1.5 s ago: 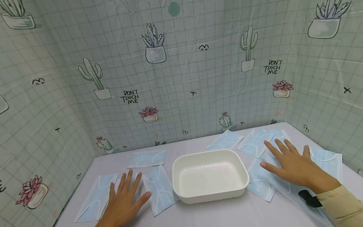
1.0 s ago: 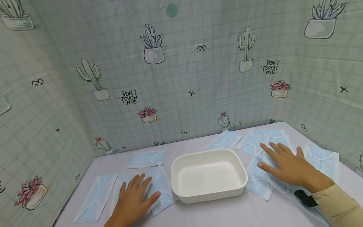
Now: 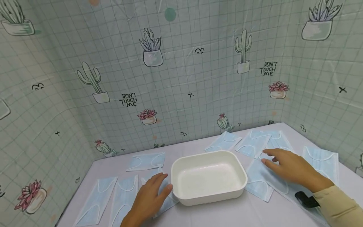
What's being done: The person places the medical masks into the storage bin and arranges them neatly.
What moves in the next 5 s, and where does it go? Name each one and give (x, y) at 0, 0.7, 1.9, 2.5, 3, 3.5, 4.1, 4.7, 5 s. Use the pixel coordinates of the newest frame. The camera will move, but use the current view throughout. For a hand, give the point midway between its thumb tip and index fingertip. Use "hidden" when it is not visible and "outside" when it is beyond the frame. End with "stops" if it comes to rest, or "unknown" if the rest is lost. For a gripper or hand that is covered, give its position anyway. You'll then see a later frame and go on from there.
light blue medical mask: (292, 192) (292, 192) (292, 192) (292, 192) (292, 192) (292, 192) outside (302, 223) (306, 221)
right hand: (261, 156) (281, 166) (302, 181) (300, 189) (300, 194) (301, 194) (304, 195) (303, 182) (309, 181)

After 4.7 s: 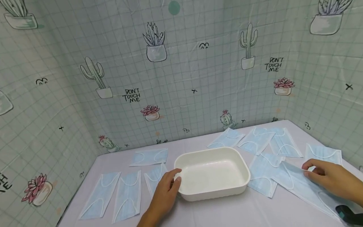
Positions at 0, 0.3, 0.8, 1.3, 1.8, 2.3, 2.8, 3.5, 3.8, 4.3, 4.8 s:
light blue medical mask: (311, 190) (314, 190) (316, 190) (318, 189) (314, 192) (303, 185) (287, 173) (261, 159) (264, 157) (262, 156) (260, 159)
right hand: (302, 169) (307, 168) (309, 168) (313, 168) (304, 172) (295, 165) (282, 153) (259, 142) stops

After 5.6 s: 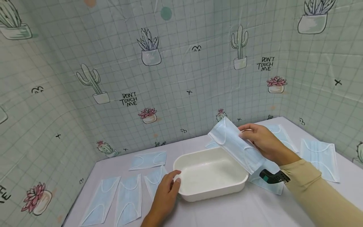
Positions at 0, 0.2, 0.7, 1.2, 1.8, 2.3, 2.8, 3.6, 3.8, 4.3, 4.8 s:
light blue medical mask: (237, 145) (232, 146) (224, 152) (218, 161) (211, 167) (208, 170) (210, 171) (209, 173) stops
right hand: (238, 133) (233, 134) (223, 140) (217, 151) (209, 158) (210, 162) (211, 157) stops

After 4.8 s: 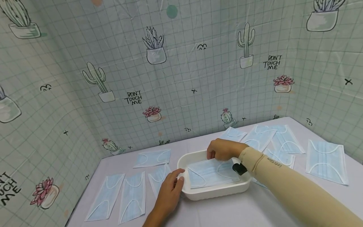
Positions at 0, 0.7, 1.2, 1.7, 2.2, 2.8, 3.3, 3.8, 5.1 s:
right hand: (215, 157) (215, 157) (211, 156) (211, 148) (219, 144) (232, 143) (247, 143) (259, 142) (280, 143)

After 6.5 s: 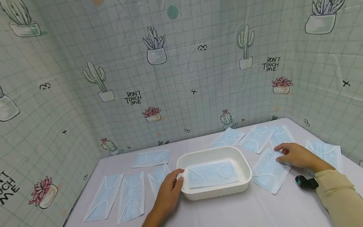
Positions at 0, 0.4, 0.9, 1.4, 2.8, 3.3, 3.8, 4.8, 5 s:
light blue medical mask: (271, 169) (272, 168) (272, 169) (272, 168) hidden (271, 146) (271, 142) (267, 142) (266, 142)

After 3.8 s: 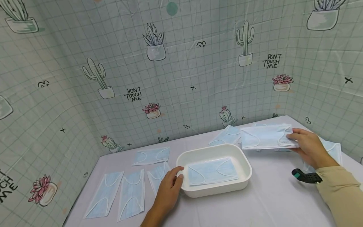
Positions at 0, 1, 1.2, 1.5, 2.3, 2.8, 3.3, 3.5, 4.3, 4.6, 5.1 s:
light blue medical mask: (269, 137) (264, 138) (264, 137) (263, 137) (263, 134) (264, 132) (256, 134) (253, 135) (246, 138) (242, 140) (236, 145)
right hand: (284, 131) (278, 131) (277, 130) (277, 129) (278, 125) (279, 123) (270, 125) (267, 126) (260, 129) (256, 130) (249, 133)

